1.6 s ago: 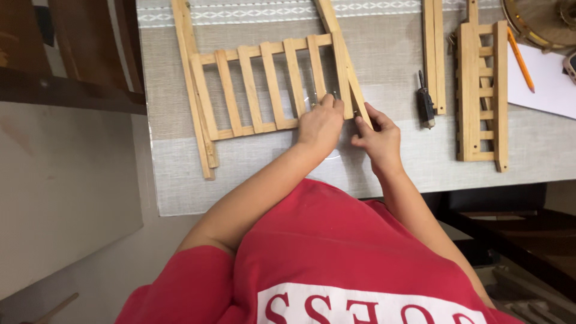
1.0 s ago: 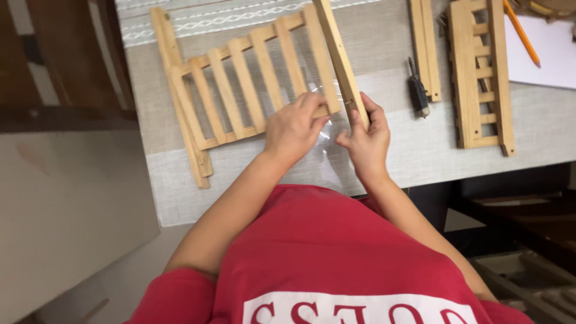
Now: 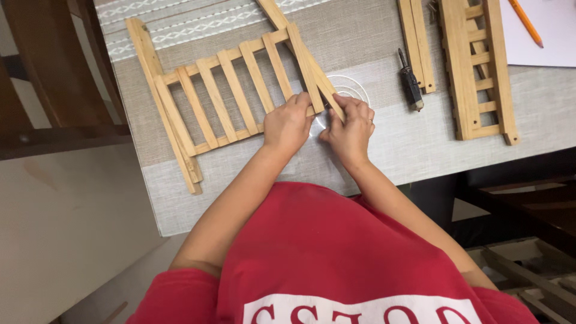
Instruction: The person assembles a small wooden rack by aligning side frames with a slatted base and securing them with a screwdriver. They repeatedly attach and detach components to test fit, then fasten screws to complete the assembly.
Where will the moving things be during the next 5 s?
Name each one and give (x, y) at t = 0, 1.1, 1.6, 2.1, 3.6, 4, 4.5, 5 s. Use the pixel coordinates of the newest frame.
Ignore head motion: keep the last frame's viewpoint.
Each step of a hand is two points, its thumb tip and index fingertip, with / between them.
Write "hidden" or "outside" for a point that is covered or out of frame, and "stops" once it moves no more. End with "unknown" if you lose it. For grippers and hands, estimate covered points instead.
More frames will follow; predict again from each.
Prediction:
hinged wooden side frame: (301, 52) (300, 65) (329, 49) (324, 47) (307, 49) (310, 49) (309, 49) (305, 47)
left hand: (314, 116)/(307, 103) (318, 121)/(309, 107) (310, 116)/(307, 104) (311, 117)/(309, 101) (302, 99)/(321, 98) (313, 94)/(325, 95) stops
right hand: (332, 114)/(335, 99) (331, 104)/(336, 101) (337, 104)/(347, 100) (333, 105)/(344, 100) (319, 116)/(331, 100) (322, 114)/(334, 99) (323, 113)/(334, 100) (330, 108)/(335, 99)

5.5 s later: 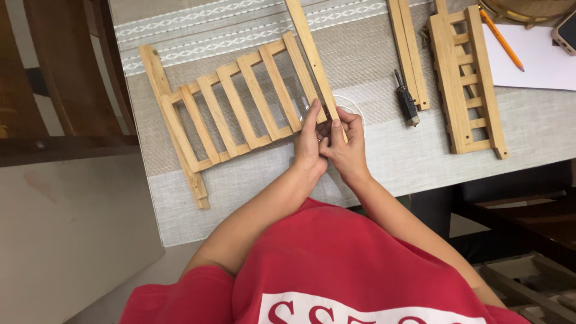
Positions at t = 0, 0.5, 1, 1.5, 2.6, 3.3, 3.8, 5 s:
slatted wooden rack shelf with attached legs: (243, 103) (242, 102) (240, 101) (239, 97) (238, 83) (238, 81) (243, 78) (253, 76)
hinged wooden side frame: (313, 61) (307, 56) (305, 63) (309, 60) (309, 54) (312, 50) (317, 47) (323, 53)
black-handled screwdriver: (407, 102) (407, 102) (407, 102) (407, 102) (407, 102) (407, 102) (407, 102) (384, 104)
left hand: (315, 104)/(325, 108) (315, 105)/(327, 109) (312, 131)/(317, 144) (312, 86)/(309, 79) (315, 60)/(312, 62) (319, 58)/(311, 60) (321, 60)/(317, 59) (330, 61)/(323, 61)
right hand: (334, 123)/(336, 114) (332, 123)/(332, 113) (332, 126)/(331, 116) (335, 124)/(334, 115) (325, 122)/(332, 105) (338, 114)/(332, 98) (342, 114)/(341, 96) (395, 117)/(387, 98)

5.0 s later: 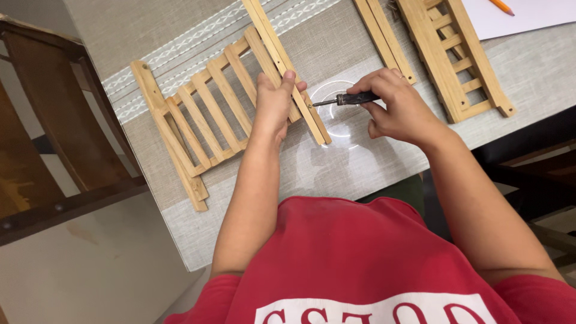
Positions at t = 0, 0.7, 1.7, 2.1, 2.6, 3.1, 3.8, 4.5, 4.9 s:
black-handled screwdriver: (353, 99) (344, 99) (342, 105) (342, 107) (340, 109) (336, 114) (329, 106) (329, 111) (334, 117)
left hand: (290, 71)/(285, 71) (291, 73)/(287, 73) (292, 79)/(289, 79) (293, 79)/(289, 78) (293, 79)/(288, 78) (288, 80)/(283, 79) (288, 83)/(281, 79) (290, 82)/(281, 80) (297, 83)/(285, 79)
right hand: (369, 109)/(354, 92) (368, 101)/(348, 92) (351, 116)/(340, 98) (346, 122)/(345, 99) (344, 122)/(344, 100) (340, 115)/(343, 111) (336, 111)/(330, 96) (331, 120)/(335, 103) (328, 113)/(340, 120)

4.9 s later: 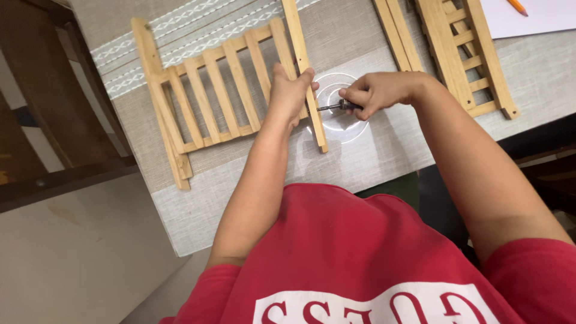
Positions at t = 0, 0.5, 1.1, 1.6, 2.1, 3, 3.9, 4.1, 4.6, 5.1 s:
slatted wooden rack shelf with attached legs: (225, 87) (225, 86) (225, 88) (227, 85) (227, 83) (226, 85) (226, 81) (229, 81) (233, 82) (232, 77)
black-handled screwdriver: (347, 105) (342, 106) (345, 107) (343, 106) (346, 109) (340, 108) (334, 111) (341, 107) (345, 113) (340, 113)
left hand: (310, 70)/(298, 66) (308, 71)/(299, 66) (310, 71)/(302, 70) (310, 70)/(302, 68) (310, 70)/(302, 69) (306, 64)/(301, 65) (310, 67)/(305, 66) (313, 69)/(309, 69) stops
right hand: (340, 103)/(351, 111) (343, 106)/(351, 105) (345, 122)/(343, 110) (343, 116)/(342, 100) (346, 124)/(343, 104) (340, 118)/(341, 102) (332, 120)/(339, 106) (335, 114)/(343, 111) (346, 125)/(348, 107) (337, 123)/(355, 106)

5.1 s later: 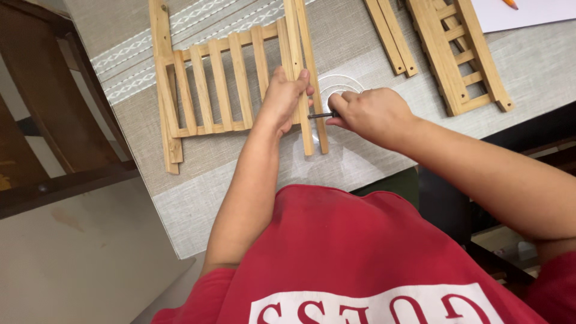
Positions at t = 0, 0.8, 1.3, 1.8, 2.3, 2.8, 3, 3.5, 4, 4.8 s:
slatted wooden rack shelf with attached legs: (227, 81) (232, 85) (231, 84) (232, 84) (234, 83) (229, 84) (231, 86) (239, 90) (246, 87) (247, 87)
hinged wooden side frame: (300, 63) (305, 66) (306, 65) (308, 65) (315, 68) (310, 65) (310, 69) (316, 65) (317, 58) (319, 59)
black-handled screwdriver: (331, 114) (328, 121) (329, 123) (323, 121) (322, 119) (369, 81) (354, 77) (329, 98) (303, 120) (303, 120)
left hand: (308, 70)/(304, 72) (314, 73)/(309, 75) (315, 74)/(310, 76) (317, 73)/(311, 72) (314, 72)/(304, 64) (309, 81)/(300, 67) (313, 79)/(304, 68) (321, 80)/(319, 68) (207, 112)/(197, 91) (186, 96)/(166, 85)
right hand: (329, 124)/(346, 107) (336, 129)/(348, 112) (330, 130)/(345, 126) (334, 126)/(345, 114) (335, 125)/(334, 110) (377, 91)/(369, 64) (369, 80)/(365, 58) (321, 66)/(323, 57) (316, 77)/(323, 45) (300, 87)/(317, 28)

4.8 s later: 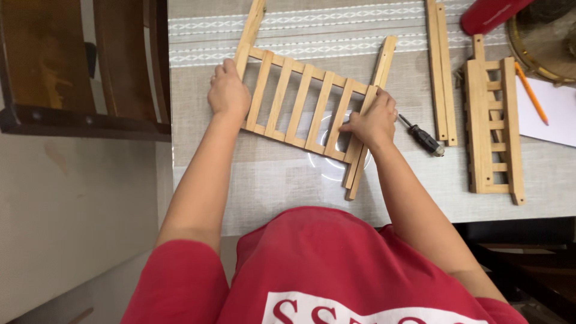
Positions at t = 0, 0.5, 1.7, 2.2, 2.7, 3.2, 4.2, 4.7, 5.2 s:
slatted wooden rack shelf with attached legs: (301, 103) (306, 103) (326, 62) (334, 129) (347, 160) (348, 144) (326, 124) (336, 120) (336, 115)
hinged wooden side frame: (373, 110) (380, 108) (451, 69) (467, 81) (485, 89) (506, 89) (525, 92) (516, 104) (518, 99)
left hand: (242, 85)/(231, 68) (245, 98)/(225, 69) (196, 45)/(218, 23) (220, 98)/(234, 83) (227, 122)/(249, 112) (247, 166)/(258, 117) (248, 108)/(234, 108) (252, 115)/(235, 106) (250, 112)/(233, 93)
right hand: (347, 124)/(382, 87) (363, 112)/(392, 64) (440, 60)/(484, 13) (471, 120)/(484, 91) (483, 121)/(482, 86) (517, 103)/(523, 82) (498, 105)/(442, 113) (439, 103)/(420, 105) (426, 104)/(416, 95)

